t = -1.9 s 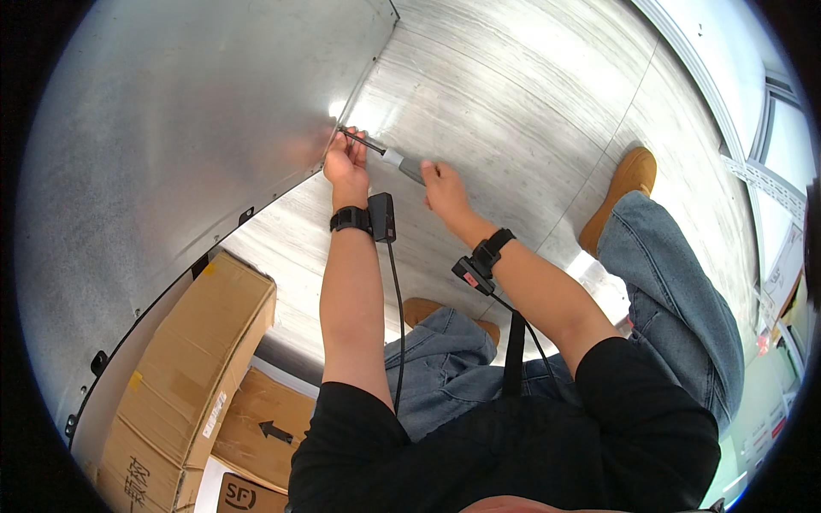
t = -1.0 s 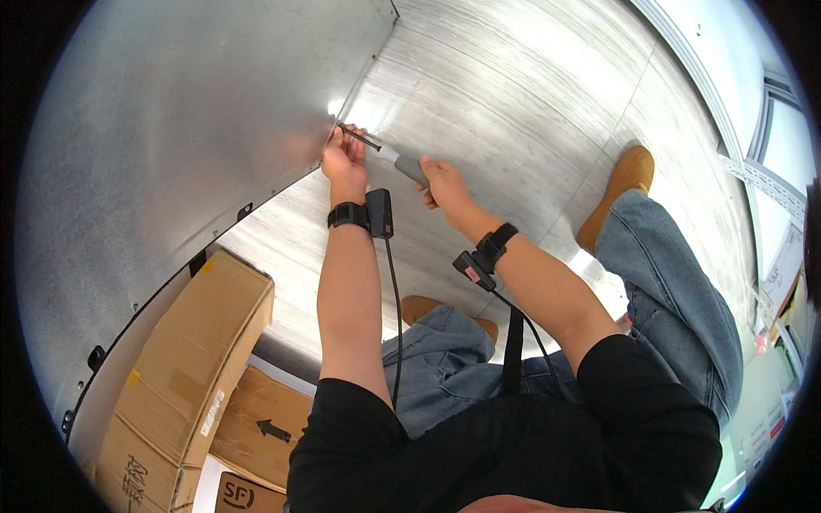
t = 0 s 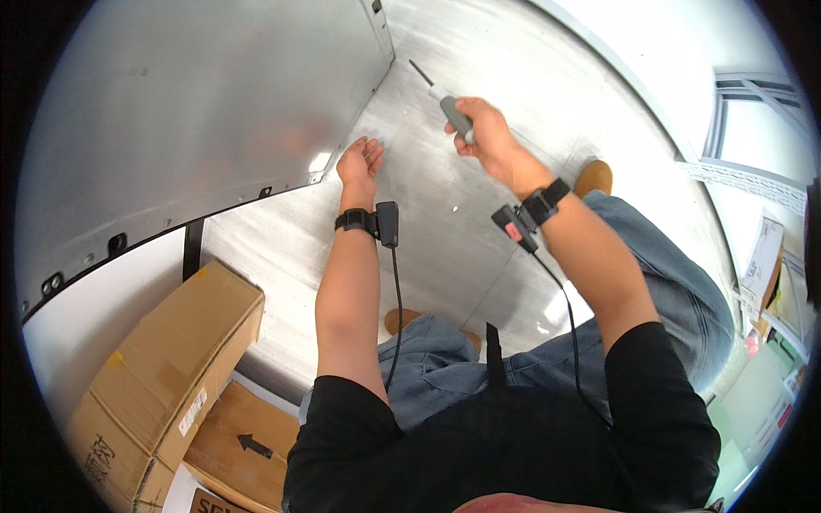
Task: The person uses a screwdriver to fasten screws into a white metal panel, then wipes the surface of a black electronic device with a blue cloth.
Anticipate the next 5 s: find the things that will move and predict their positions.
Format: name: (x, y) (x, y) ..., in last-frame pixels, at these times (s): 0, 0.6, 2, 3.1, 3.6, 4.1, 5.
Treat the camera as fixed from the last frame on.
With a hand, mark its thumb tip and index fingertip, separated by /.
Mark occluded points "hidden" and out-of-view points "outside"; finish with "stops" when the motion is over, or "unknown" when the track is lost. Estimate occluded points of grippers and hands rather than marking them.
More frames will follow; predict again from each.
gray-handled screwdriver: (444, 100) (710, 23) (629, 51) (479, 44) (467, 55) (453, 92) (441, 88)
small screw: hidden (685, 53) hidden (401, 50) (400, 62) (392, 43) (385, 25)
left hand: (361, 139)/(366, 137) (580, 8)/(576, 8) (587, 36)/(583, 37) (387, 67)/(392, 61) (382, 74)/(387, 72) (367, 61)/(375, 57) (365, 48)/(372, 44)
right hand: (460, 102)/(450, 107) (709, 7)/(703, 12) (639, 57)/(629, 49) (496, 46)/(486, 38) (485, 63)/(473, 51) (461, 105)/(459, 92) (449, 102)/(454, 94)

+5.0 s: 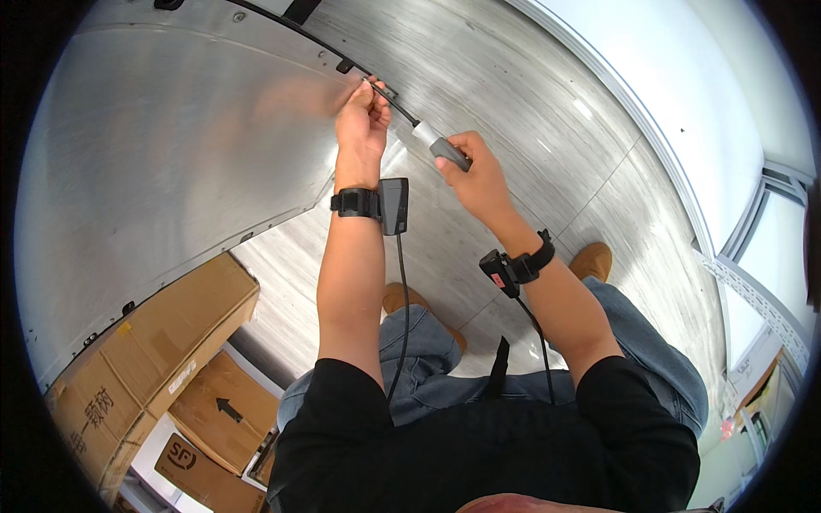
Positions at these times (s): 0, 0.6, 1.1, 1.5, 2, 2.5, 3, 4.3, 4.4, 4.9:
gray-handled screwdriver: (434, 142) (432, 139) (432, 139) (433, 139) (432, 137) (430, 138) (441, 143) (641, 205) (637, 201) (546, 158)
small screw: (682, 130) (682, 130) (682, 130) (682, 130) (682, 130) (682, 130) (682, 130) hidden hidden (525, 79)
left hand: (364, 83)/(373, 78) (365, 82)/(373, 77) (366, 82)/(374, 77) (366, 83)/(374, 77) (365, 83)/(374, 77) (363, 84)/(372, 78) (363, 85)/(371, 79) (657, 118)/(655, 109) (657, 115)/(652, 110) (497, 72)/(503, 78)
right hand: (437, 161)/(448, 149) (442, 159)/(453, 148) (452, 146)/(455, 145) (453, 146)/(452, 148) (459, 138)/(451, 152) (455, 134)/(445, 156) (464, 143)/(462, 162) (643, 218)/(638, 211) (639, 215)/(635, 208) (555, 168)/(552, 162)

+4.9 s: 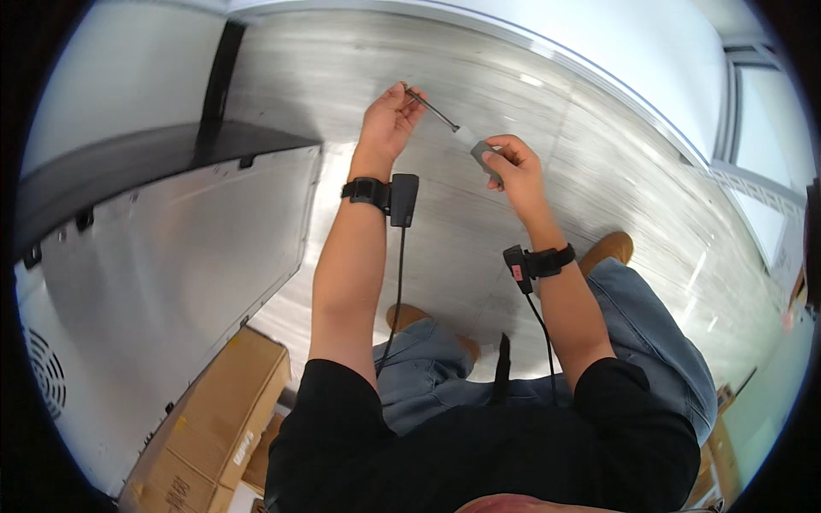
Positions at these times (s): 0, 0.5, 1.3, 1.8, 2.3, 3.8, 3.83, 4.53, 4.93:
gray-handled screwdriver: (476, 146) (432, 174) (410, 186) (392, 176) (390, 176) (386, 174) stops
small screw: (405, 87) (337, 153) (336, 165) (315, 152) stops
left hand: (399, 84)/(408, 86) (346, 140)/(354, 138) (340, 160)/(346, 154) (323, 152)/(328, 146) stops
right hand: (488, 152)/(486, 146) (441, 175)/(440, 170) (420, 198)/(422, 182) (402, 189)/(407, 174) (400, 190)/(408, 171) (405, 170)/(412, 181) (406, 171)/(413, 181) (404, 171)/(409, 187) (397, 179)/(406, 192)

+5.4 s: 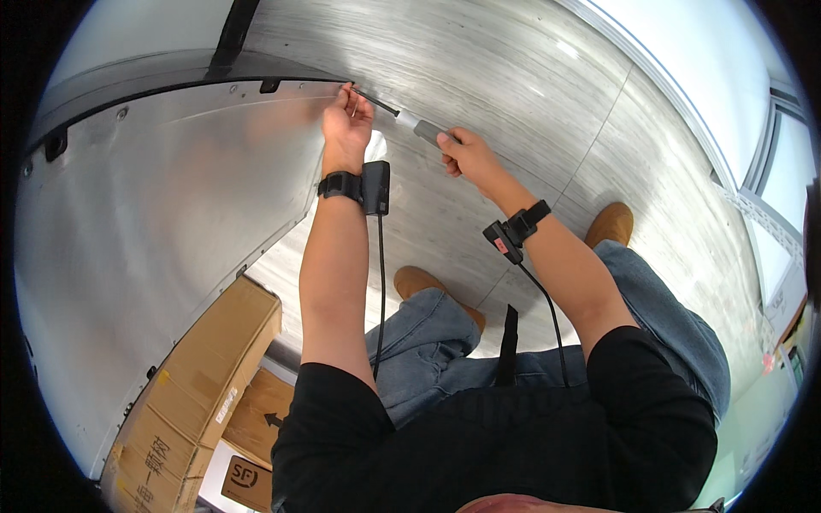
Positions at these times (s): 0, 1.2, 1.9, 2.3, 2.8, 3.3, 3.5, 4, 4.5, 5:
gray-handled screwdriver: (417, 126) (404, 124) (400, 139) (389, 170) (320, 283) hidden hidden hidden hidden hidden
left hand: (341, 89)/(349, 83) (304, 79)/(317, 71) (318, 93)/(328, 83) (327, 89)/(333, 80) (291, 198)/(298, 166) unknown
right hand: (438, 133)/(439, 148) (427, 128)/(432, 136) (429, 141)/(434, 146) (405, 160)/(410, 157) (363, 239)/(376, 225) unknown

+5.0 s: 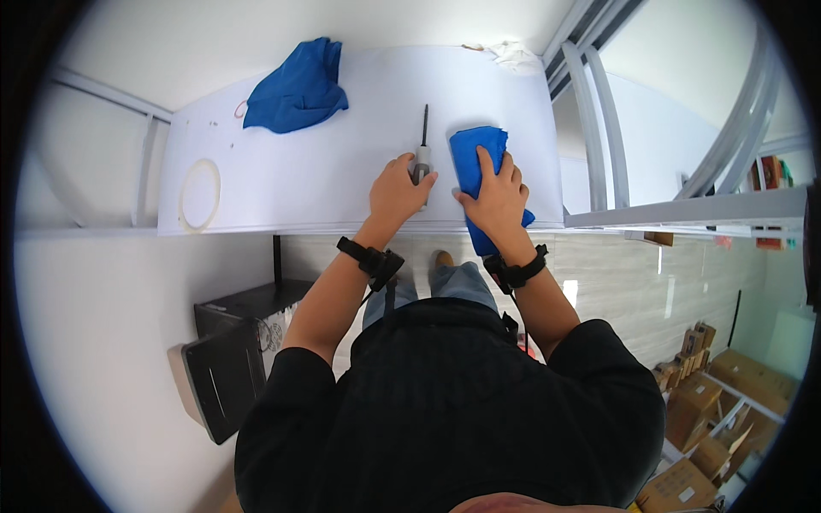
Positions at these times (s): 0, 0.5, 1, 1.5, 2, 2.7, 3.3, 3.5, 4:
bright blue folded cloth: (485, 182) (422, 167) (220, 353) (188, 349) (209, 436) (185, 346) (179, 375) (191, 406) (172, 363)
left hand: (432, 176)/(409, 156) (352, 224)/(345, 209) (229, 430)/(217, 432) (229, 417)/(217, 414) (229, 421)/(222, 417) (232, 417)/(222, 413) (206, 413)/(208, 409) (212, 412)/(205, 408) (214, 414)/(205, 410)
right hand: (474, 194)/(483, 149) (418, 188)/(420, 135) (234, 349)/(201, 336) (199, 344)/(174, 337) (229, 438)/(209, 443) (193, 335)/(168, 333) (192, 373)/(177, 368) (207, 407)/(193, 405) (180, 364)/(166, 356)

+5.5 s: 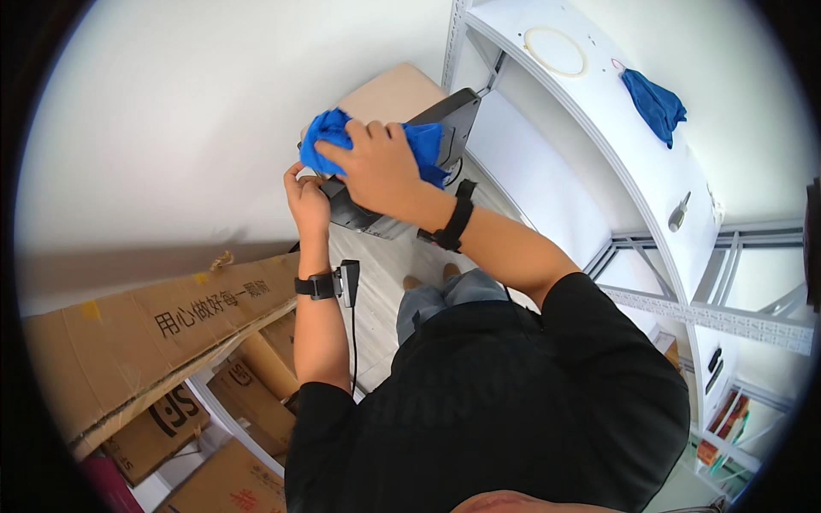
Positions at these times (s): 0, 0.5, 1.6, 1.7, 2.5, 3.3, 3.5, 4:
bright blue folded cloth: (353, 145) (451, 99) (435, 155) (443, 149) (345, 195) (459, 116) (456, 123) (455, 124)
left hand: (311, 182)/(304, 162) (295, 193)/(299, 176) (309, 177)/(317, 175) (309, 177)/(316, 176) (311, 178)/(322, 172) (394, 144)/(384, 128) stops
right hand: (345, 169)/(328, 149) (449, 122)/(461, 79) (421, 184)/(418, 158) (439, 169)/(440, 142) (353, 213)/(338, 206) (462, 141)/(463, 113) (462, 145)/(459, 120) (460, 148)/(456, 121)

